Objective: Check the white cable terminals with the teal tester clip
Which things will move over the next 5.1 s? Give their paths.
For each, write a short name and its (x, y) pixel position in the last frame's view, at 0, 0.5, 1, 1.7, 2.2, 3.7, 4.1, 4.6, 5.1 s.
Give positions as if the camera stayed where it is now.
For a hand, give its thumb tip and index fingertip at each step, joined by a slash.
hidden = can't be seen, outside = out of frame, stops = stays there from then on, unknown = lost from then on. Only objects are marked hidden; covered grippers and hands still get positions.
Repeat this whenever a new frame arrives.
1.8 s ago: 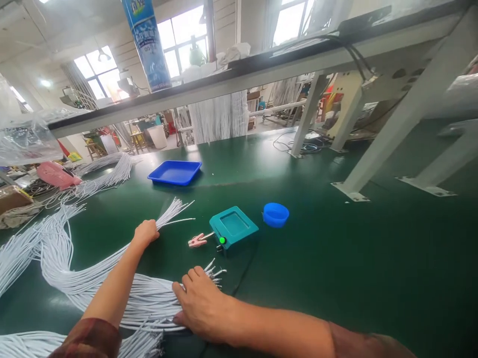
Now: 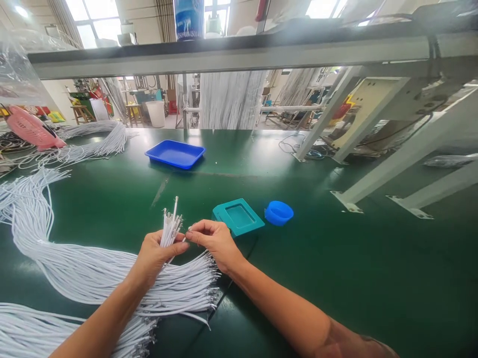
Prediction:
left hand: (187, 244)/(182, 239) (184, 240)/(182, 237) (191, 251)/(188, 246) (185, 236)/(184, 240) (187, 235)/(186, 235) (191, 237)/(188, 231) (186, 233)/(189, 230) (184, 232)/(185, 228) (189, 238)/(186, 234)
right hand: (185, 235)/(190, 234) (187, 244)/(185, 221) (195, 234)/(196, 242) (189, 232)/(188, 238) (192, 231)/(189, 234) (213, 213)/(214, 195) (210, 212)/(205, 207) (191, 230)/(192, 231) (191, 229)/(192, 228)

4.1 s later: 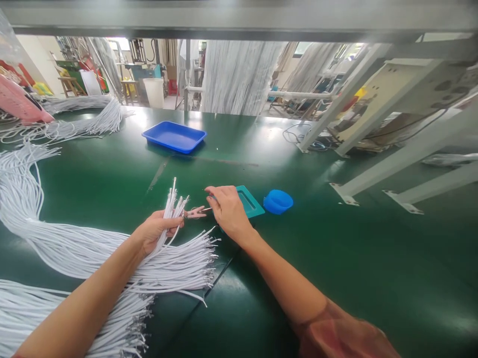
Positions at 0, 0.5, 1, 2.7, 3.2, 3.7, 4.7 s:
right hand: (209, 198)/(204, 192) (189, 215)/(190, 216) (190, 214)/(191, 213) (183, 211)/(183, 212) (191, 211)/(188, 217) (203, 214)/(200, 214) (210, 200)/(213, 182)

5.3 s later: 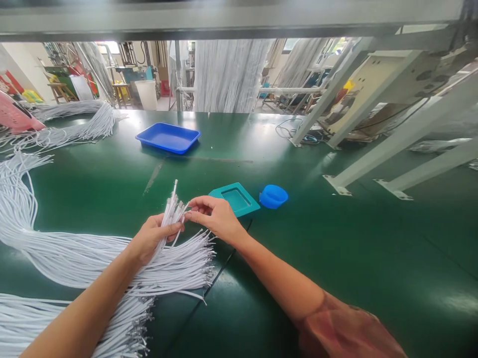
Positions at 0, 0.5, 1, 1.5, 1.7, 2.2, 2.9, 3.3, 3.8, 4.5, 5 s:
left hand: (183, 225)/(185, 223) (183, 224)/(182, 218) (181, 223)/(179, 219) (188, 237)/(187, 232) (183, 231)/(180, 226) (182, 225)/(178, 222) (180, 221)/(179, 223) (181, 221)/(180, 223) (182, 222)/(182, 224) (185, 220)/(185, 211) (186, 221)/(184, 214)
right hand: (188, 214)/(189, 206) (185, 217)/(187, 216) (185, 218)/(182, 216) (195, 219)/(195, 225) (194, 205)/(186, 215) (184, 217)/(182, 219) (187, 217)/(184, 223) (184, 217)/(183, 222) (185, 221)/(188, 228) (192, 214)/(190, 208) (197, 212)/(200, 215)

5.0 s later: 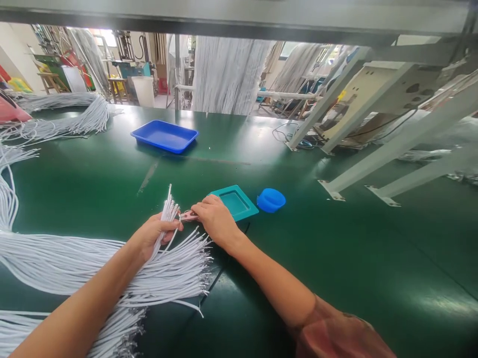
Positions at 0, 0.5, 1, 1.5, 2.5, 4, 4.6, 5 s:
right hand: (194, 214)/(196, 218) (196, 213)/(197, 218) (206, 200)/(207, 181) (204, 199)/(203, 185) (179, 222)/(181, 220) (180, 227)/(180, 223) (183, 220)/(181, 226) (184, 218)/(181, 223)

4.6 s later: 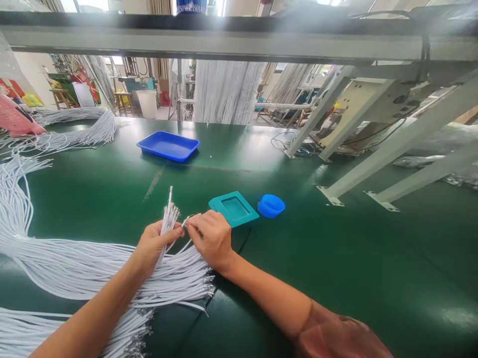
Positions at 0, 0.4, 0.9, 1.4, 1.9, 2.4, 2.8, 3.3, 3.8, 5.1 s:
left hand: (183, 229)/(182, 229) (184, 229)/(183, 229) (187, 226)/(187, 217) (188, 230)/(185, 224) (189, 230)/(186, 223) (182, 227)/(183, 220) (182, 230)/(186, 231) (182, 228)/(180, 224) (184, 233)/(181, 227) (185, 235)/(185, 231)
right hand: (188, 224)/(187, 230) (189, 222)/(186, 227) (203, 220)/(198, 220) (202, 219)/(201, 223) (208, 206)/(208, 189) (211, 202)/(208, 190) (190, 222)/(190, 218) (190, 218)/(189, 220) (186, 224)/(188, 224) (187, 231)/(187, 228)

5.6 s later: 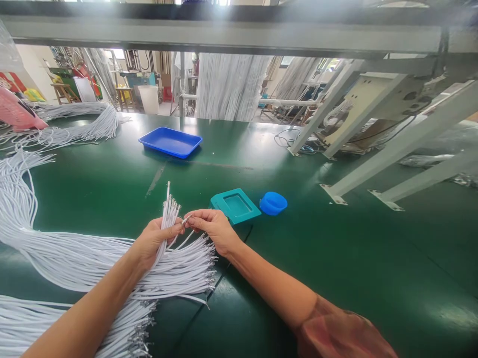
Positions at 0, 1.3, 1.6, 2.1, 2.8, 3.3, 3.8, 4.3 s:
left hand: (184, 226)/(184, 226) (186, 226)/(185, 216) (187, 227)/(185, 220) (190, 229)/(186, 229) (188, 228)/(185, 223) (185, 226)/(187, 222) (184, 223)/(185, 220) (184, 224)/(185, 217)
right hand: (188, 219)/(185, 217) (195, 218)/(192, 215) (201, 219)/(199, 220) (199, 217)/(202, 221) (210, 202)/(211, 185) (203, 204)/(200, 200) (187, 220)/(189, 221) (187, 223)/(190, 222)

